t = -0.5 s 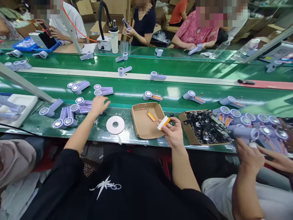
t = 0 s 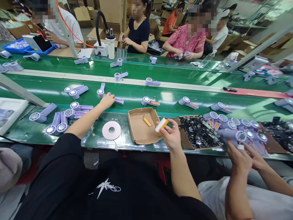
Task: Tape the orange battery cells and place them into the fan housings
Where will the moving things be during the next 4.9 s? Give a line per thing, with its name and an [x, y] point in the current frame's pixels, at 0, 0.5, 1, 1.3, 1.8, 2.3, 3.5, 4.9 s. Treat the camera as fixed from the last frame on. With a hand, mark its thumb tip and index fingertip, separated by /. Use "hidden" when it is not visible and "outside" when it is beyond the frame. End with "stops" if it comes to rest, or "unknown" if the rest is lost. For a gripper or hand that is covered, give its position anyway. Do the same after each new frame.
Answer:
white tape roll: [111, 130] [111, 130] [111, 130] [111, 130] [114, 124] [111, 123] [120, 135] [116, 133]
orange battery cell: [163, 125] [122, 97] [124, 101] [125, 103] [135, 104] stops
orange battery cell: [147, 122] [147, 122] [147, 122] [147, 122] [147, 122] [147, 120] [166, 113] [149, 132]
purple fan housing: [114, 100] [116, 101] [119, 101] [120, 102] [130, 104] stops
purple fan housing: [84, 114] [84, 114] [84, 114] [84, 114] [84, 114] [84, 114] [84, 114] [116, 102]
left hand: [112, 103]/[115, 102] [117, 101]/[118, 100] [122, 100]/[123, 100] [120, 106]/[123, 99] [116, 135]/[115, 128] [113, 133]/[112, 127] [117, 147]/[122, 139] [116, 108]/[116, 105]
right hand: [159, 128]/[165, 121] [123, 104]/[121, 96] [122, 107]/[121, 104] [128, 108]/[125, 103] [130, 143]/[129, 135] [142, 122]/[142, 123] [161, 114]/[161, 111] [148, 132]/[147, 127]

